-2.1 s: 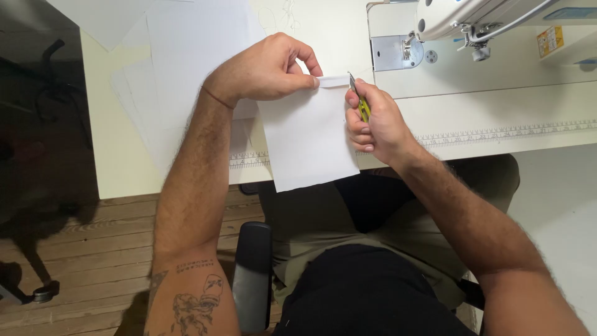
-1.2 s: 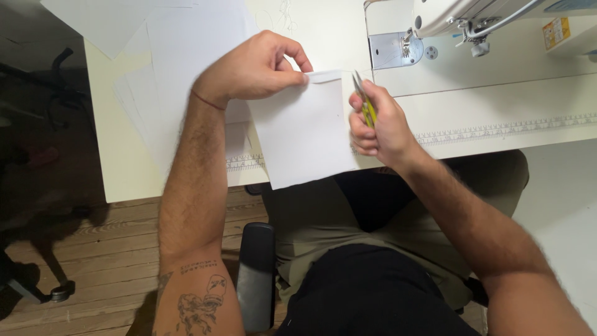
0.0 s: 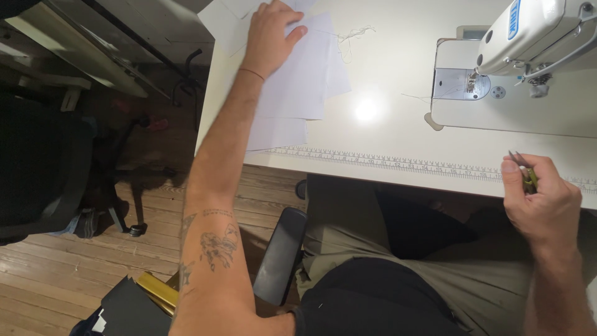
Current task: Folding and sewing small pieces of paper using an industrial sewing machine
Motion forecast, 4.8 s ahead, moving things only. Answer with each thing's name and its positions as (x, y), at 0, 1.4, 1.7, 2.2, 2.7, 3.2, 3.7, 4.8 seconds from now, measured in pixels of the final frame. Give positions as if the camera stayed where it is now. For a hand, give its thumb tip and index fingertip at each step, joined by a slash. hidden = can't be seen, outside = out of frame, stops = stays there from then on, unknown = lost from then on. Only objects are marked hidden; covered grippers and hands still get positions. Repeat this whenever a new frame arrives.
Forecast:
yellow-green thread snips: (526, 174) hidden (594, 153) stops
white square paper piece: (293, 77) (315, 123) (342, 143) (380, 178) (389, 198) (433, 201) (443, 206) (485, 229)
left hand: (305, 28)/(303, 17) (355, 188)/(343, 154) (360, 203)/(373, 192) (383, 215)/(374, 213) (375, 201)/(374, 190) (402, 194)/(399, 169) (412, 188)/(408, 184) (464, 215)/(463, 200)
right hand: (509, 163)/(517, 157) (517, 162)/(537, 152) (428, 186)/(430, 189) (424, 198)/(419, 195) (426, 211)/(426, 206) (473, 203)/(468, 199) (505, 208)/(502, 210) (553, 212)/(570, 217)

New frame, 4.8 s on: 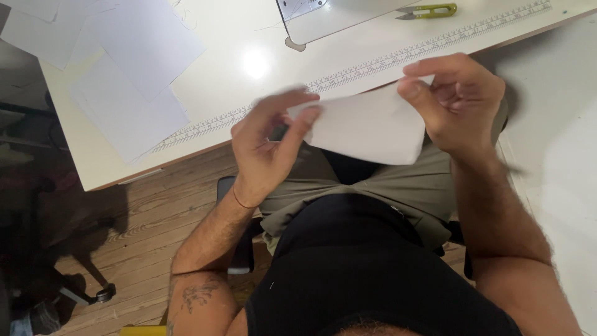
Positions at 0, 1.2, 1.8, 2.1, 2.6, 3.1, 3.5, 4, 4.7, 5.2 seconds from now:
white square paper piece: (364, 123) (363, 99) (327, 85) (332, 106) (323, 97) (323, 109) (317, 98) (317, 99) (316, 99) (313, 109)
left hand: (318, 117)/(311, 103) (325, 97)/(328, 89) (363, 134)/(358, 137) (360, 107)/(337, 66) (317, 57)/(311, 66) (309, 57)/(309, 54) (299, 45)/(303, 47) (300, 41)/(304, 45) (312, 42)/(317, 46) (330, 62)/(323, 70)
right hand: (403, 79)/(413, 77) (382, 90)/(395, 84) (379, 73)/(368, 54) (356, 80)/(386, 73) (351, 97)/(346, 87) (354, 98)/(345, 82) (346, 103)/(347, 76) (351, 105)/(353, 97) (347, 97)/(343, 83) (345, 94)/(341, 88)

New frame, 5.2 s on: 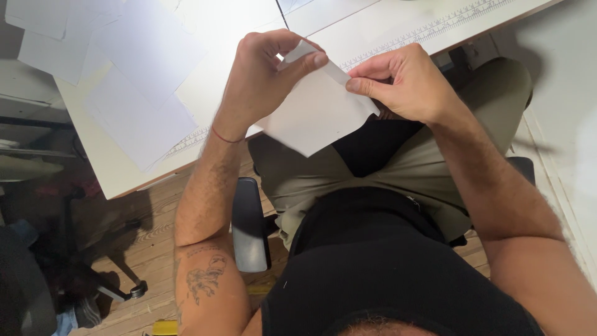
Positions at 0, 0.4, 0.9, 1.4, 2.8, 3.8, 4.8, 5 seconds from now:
white square paper piece: (314, 104) (317, 96) (305, 88) (301, 76) (291, 74) (291, 63) stops
left hand: (328, 54)/(321, 63) (322, 43)/(277, 67) (313, 27)/(278, 28) (322, 21)/outside (341, 70)/(322, 17) (331, 39)/(326, 26) (343, 47)/(329, 41) (341, 51)/(327, 41)
right hand: (348, 86)/(343, 79) (353, 89)/(345, 76) (337, 76)/(350, 72) (336, 92)/(347, 74) (344, 86)/(346, 82) (348, 94)/(348, 83) stops

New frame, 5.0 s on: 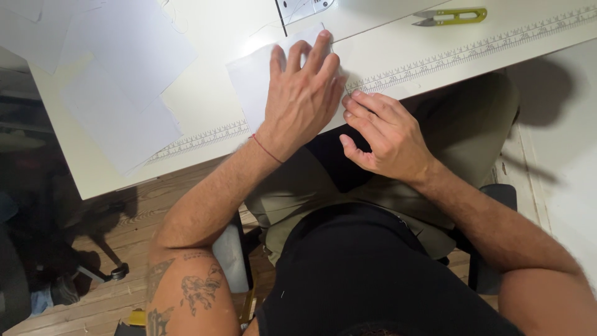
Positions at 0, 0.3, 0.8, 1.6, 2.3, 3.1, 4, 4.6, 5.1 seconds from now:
white square paper piece: (286, 85) (287, 84) (287, 66) (286, 62) stops
left hand: (342, 78)/(328, 65) (343, 84)/(324, 62) (336, 61)/(323, 25) (336, 60)/(321, 39) (336, 59)/(316, 43) (334, 54)/(316, 40) (337, 57)/(321, 33) stops
right hand: (341, 132)/(345, 115) (341, 137)/(346, 116) (336, 113)/(341, 83) (350, 17)/outside (341, 27)/outside (336, 94)/(337, 68) (346, 103)/(340, 82) stops

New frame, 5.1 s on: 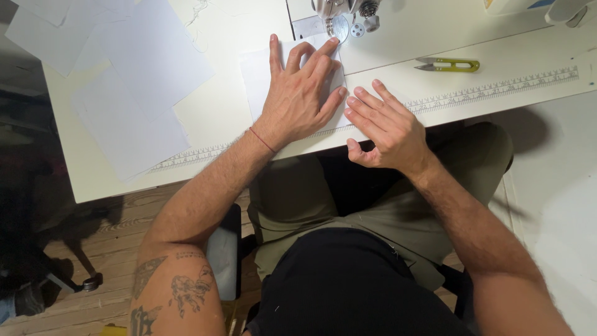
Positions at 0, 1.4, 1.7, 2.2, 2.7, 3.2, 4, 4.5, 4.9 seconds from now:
yellow-green thread snips: (448, 64) (448, 64) (448, 64) (448, 64) (446, 62) (450, 57) (439, 55) stops
white square paper piece: (295, 88) (297, 80) (297, 80) (295, 80) (295, 80) (295, 77) (291, 75) (289, 70) (287, 63)
left hand: (344, 89)/(331, 69) (346, 87)/(336, 61) (346, 87)/(335, 62) (346, 87)/(335, 63) (346, 86)/(334, 61) (344, 83)/(333, 59) (341, 79)/(329, 58) (340, 76)/(329, 53) (337, 68)/(321, 16)
right hand: (350, 134)/(345, 111) (477, 57)/(512, 16) (466, 68)/(496, 29) (459, 68)/(479, 41) (447, 65)/(452, 53) (453, 60)/(457, 47) (330, 144)/(341, 107) (329, 142)/(340, 104) (326, 141)/(339, 102)

